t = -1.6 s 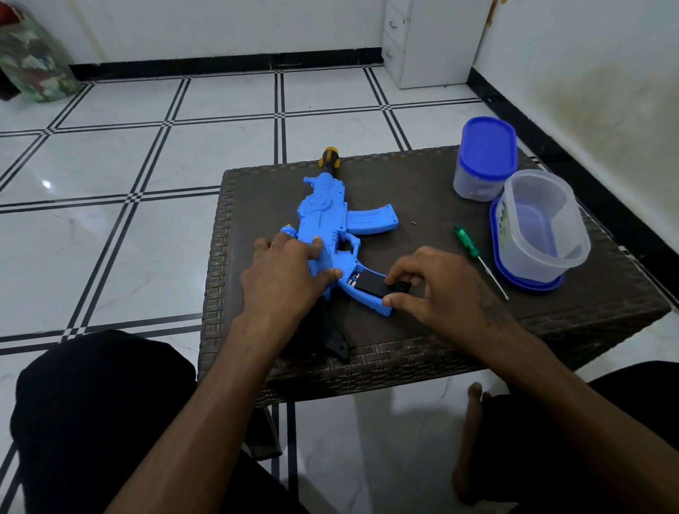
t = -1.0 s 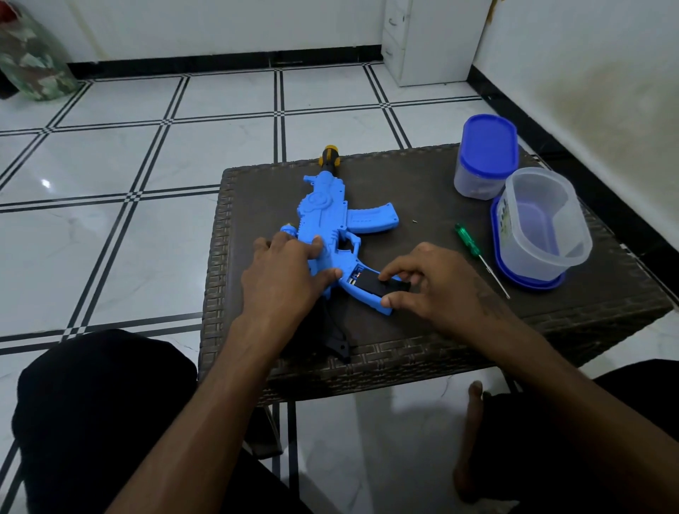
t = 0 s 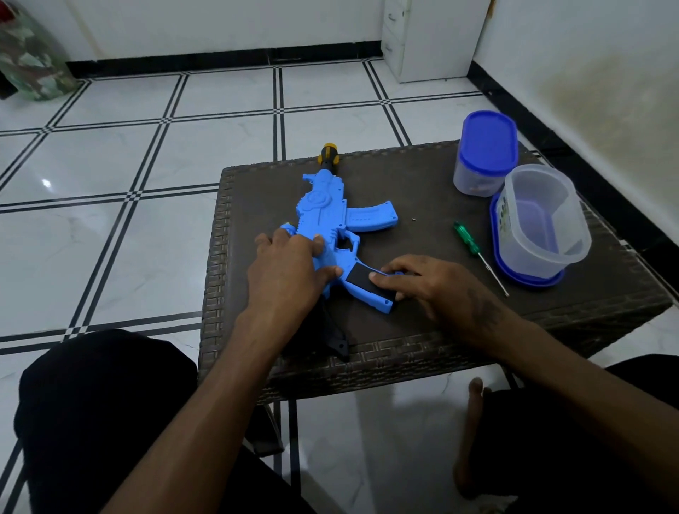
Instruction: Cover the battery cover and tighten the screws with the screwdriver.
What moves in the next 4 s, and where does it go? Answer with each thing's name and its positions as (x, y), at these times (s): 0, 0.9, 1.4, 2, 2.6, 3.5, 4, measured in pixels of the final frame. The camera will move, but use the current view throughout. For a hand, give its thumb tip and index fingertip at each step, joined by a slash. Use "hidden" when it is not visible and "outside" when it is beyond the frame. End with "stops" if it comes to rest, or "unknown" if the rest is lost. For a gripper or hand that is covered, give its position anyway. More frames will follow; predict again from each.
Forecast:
tiny metal screw: (414, 219) (413, 219) (401, 235) (391, 278) (395, 285) stops
green-handled screwdriver: (477, 252) (477, 252) (477, 252) (477, 252) (477, 252) (448, 235) (430, 225)
left hand: (338, 268)/(319, 238) (338, 269)/(313, 245) (338, 268)/(313, 243) (337, 271)/(311, 248) (337, 270)/(311, 247) (342, 271)/(316, 238) (381, 275)/(350, 243)
right hand: (407, 300)/(370, 277) (415, 215)/(414, 209) (402, 235)/(400, 233) (393, 284)/(391, 281) (397, 288)/(395, 283) (451, 245)/(447, 220) (424, 212)/(424, 171)

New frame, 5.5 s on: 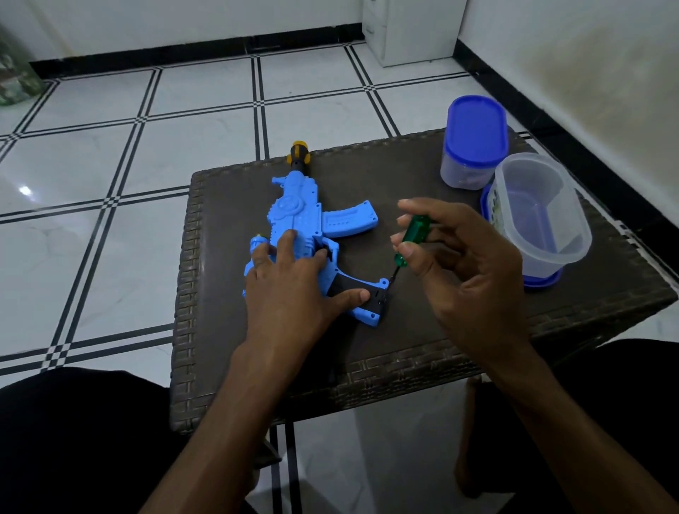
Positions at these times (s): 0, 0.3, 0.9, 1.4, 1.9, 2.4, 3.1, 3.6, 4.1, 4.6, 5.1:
green-handled screwdriver: (402, 256) (396, 260) (386, 263) (385, 265) (386, 270) (386, 264) (387, 267) (387, 267) (384, 270) stops
right hand: (403, 244)/(407, 201) (412, 235)/(395, 201) (388, 231)/(362, 201) (382, 244)/(362, 214) (380, 248)/(362, 216) (371, 254)/(362, 220) (395, 246)/(362, 218) (390, 238)/(369, 217) (384, 250)/(358, 219) (384, 250)/(361, 226) (383, 250)/(364, 230)

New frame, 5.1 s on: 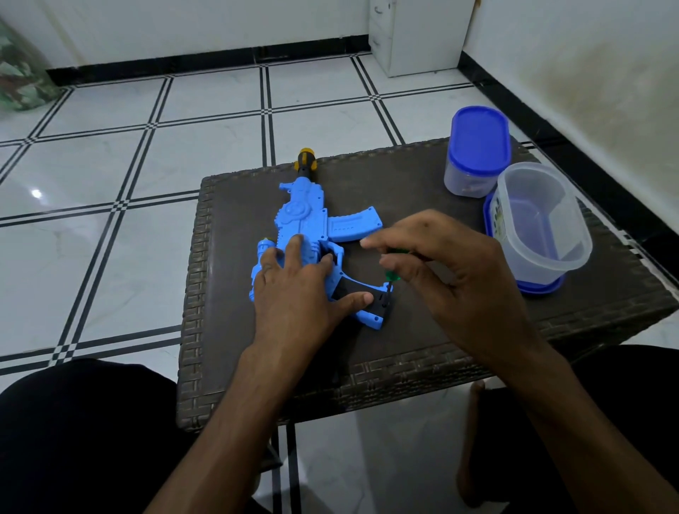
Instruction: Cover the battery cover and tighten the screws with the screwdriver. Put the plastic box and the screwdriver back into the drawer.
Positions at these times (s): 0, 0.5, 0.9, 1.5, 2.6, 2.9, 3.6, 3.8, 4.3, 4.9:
black battery cover: (364, 298) (363, 296) (362, 297) (340, 307) (304, 309) (300, 310) stops
green-handled screwdriver: (392, 276) (391, 272) (393, 279) (451, 270) (426, 276) (422, 278) (453, 303) stops
clear oval plastic box: (539, 223) (539, 223) (539, 223) (539, 223) (539, 223) (539, 223) (539, 223) (544, 226) (533, 221) (469, 241)
left hand: (369, 293)/(333, 258) (367, 294)/(333, 256) (361, 312)/(341, 252) (308, 299)/(340, 257) (275, 283)/(288, 232) (275, 283)/(288, 232) (467, 204)/(443, 249) (516, 221)/(488, 253) (494, 224)/(490, 237) (435, 246)/(439, 258)
right hand: (388, 254)/(370, 234) (394, 254)/(371, 226) (392, 259)/(378, 230) (449, 279)/(440, 260) (419, 285)/(417, 257) (414, 287)/(414, 258) (590, 202)/(585, 180) (609, 214)/(595, 199) (606, 214)/(588, 192) (525, 261)/(550, 250)

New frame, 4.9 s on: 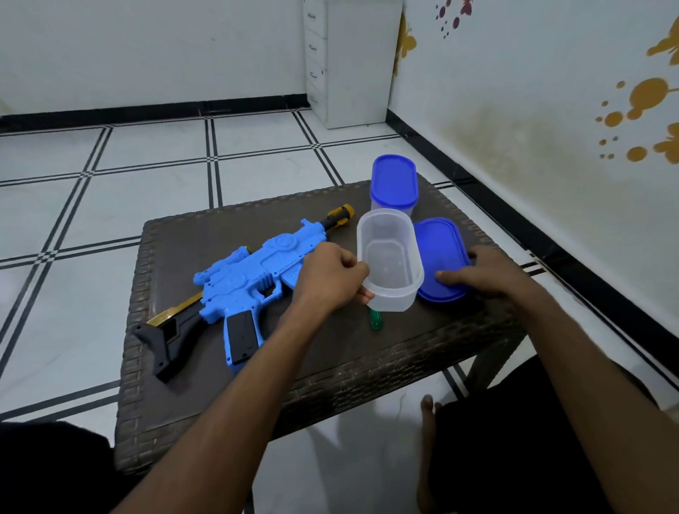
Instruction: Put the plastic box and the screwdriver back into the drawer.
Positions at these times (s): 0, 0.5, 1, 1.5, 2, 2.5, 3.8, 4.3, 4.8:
green-handled screwdriver: (375, 315) (375, 315) (393, 290) (372, 273) hidden hidden hidden (387, 286) (387, 286)
clear oval plastic box: (388, 260) (424, 257) (427, 258) (427, 258) (429, 257) (425, 280) (421, 287) (420, 289) (427, 289)
blue oval lid: (441, 259) (463, 253) (459, 252) (460, 252) (466, 241) (460, 243) (419, 253) (418, 257) (429, 270)
left hand: (361, 266)/(366, 276) (407, 261)/(408, 266) (402, 304)/(393, 291) (373, 285)/(368, 274) (421, 265)/(410, 237) (410, 290)/(381, 252) (393, 236)/(387, 233) (394, 244)/(384, 241) (393, 236)/(390, 242)
right hand: (436, 274)/(456, 264) (464, 246)/(460, 228) (465, 241)/(458, 225) (465, 243)/(459, 227) (473, 259)/(477, 252) (450, 254)/(466, 237) (393, 265)/(425, 238) (388, 265)/(424, 244) (406, 219)/(412, 232)

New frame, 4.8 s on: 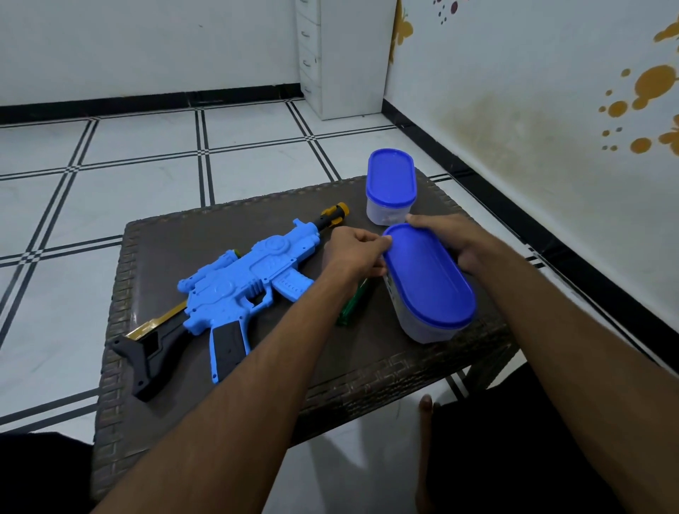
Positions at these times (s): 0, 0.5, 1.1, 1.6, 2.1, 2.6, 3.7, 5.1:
green-handled screwdriver: (355, 298) (355, 298) (355, 298) (355, 298) (355, 298) (355, 298) (373, 297) (360, 278)
left hand: (389, 238)/(386, 244) (386, 244)/(382, 245) (412, 279)/(392, 280) (407, 281)/(394, 283) (439, 304)/(416, 319) (433, 309)/(426, 331) (359, 272)/(356, 265) (370, 257)/(361, 264)
right hand: (402, 220)/(409, 232) (399, 223)/(407, 237) (441, 262)/(433, 267) (441, 262)/(436, 267) (460, 287)/(463, 305) (452, 298)/(456, 325) (396, 286)/(433, 237) (446, 258)/(457, 276)

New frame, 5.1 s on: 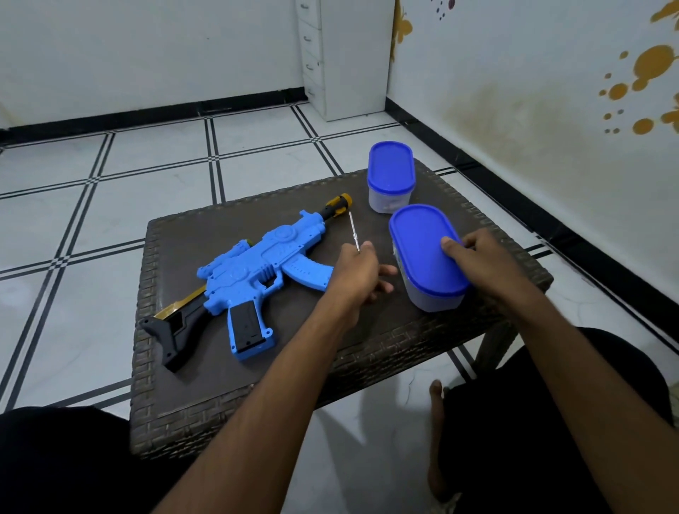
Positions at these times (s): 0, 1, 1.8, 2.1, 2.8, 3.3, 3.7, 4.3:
black battery cover: (246, 325) (246, 325) (255, 335) (266, 322) stops
green-handled screwdriver: (359, 249) (330, 253) (239, 250) (238, 241) (249, 229) (253, 226) (272, 239) (227, 241)
clear oval plastic box: (429, 265) (393, 254) (303, 236) (301, 231) (304, 229) (305, 229) (328, 243) (305, 230)
blue oval lid: (430, 249) (396, 239) (300, 217) (299, 213) (300, 211) (303, 211) (327, 225) (304, 210)
closed plastic box with blue lid: (392, 177) (392, 177) (392, 177) (392, 177) (391, 175) (402, 198) (405, 233) (391, 196)
left hand: (371, 237)/(364, 246) (390, 233)/(351, 246) (286, 214)/(280, 236) (286, 212)/(281, 230) (286, 208)/(284, 229) (289, 208)/(288, 224) (310, 222)/(312, 232) (283, 205)/(289, 218)
right hand: (444, 237)/(455, 253) (421, 219)/(414, 235) (324, 286)/(339, 263) (325, 271)/(333, 253) (407, 165)/(412, 190) (417, 205)/(415, 203) (434, 241)/(411, 236) (402, 185)/(376, 189)

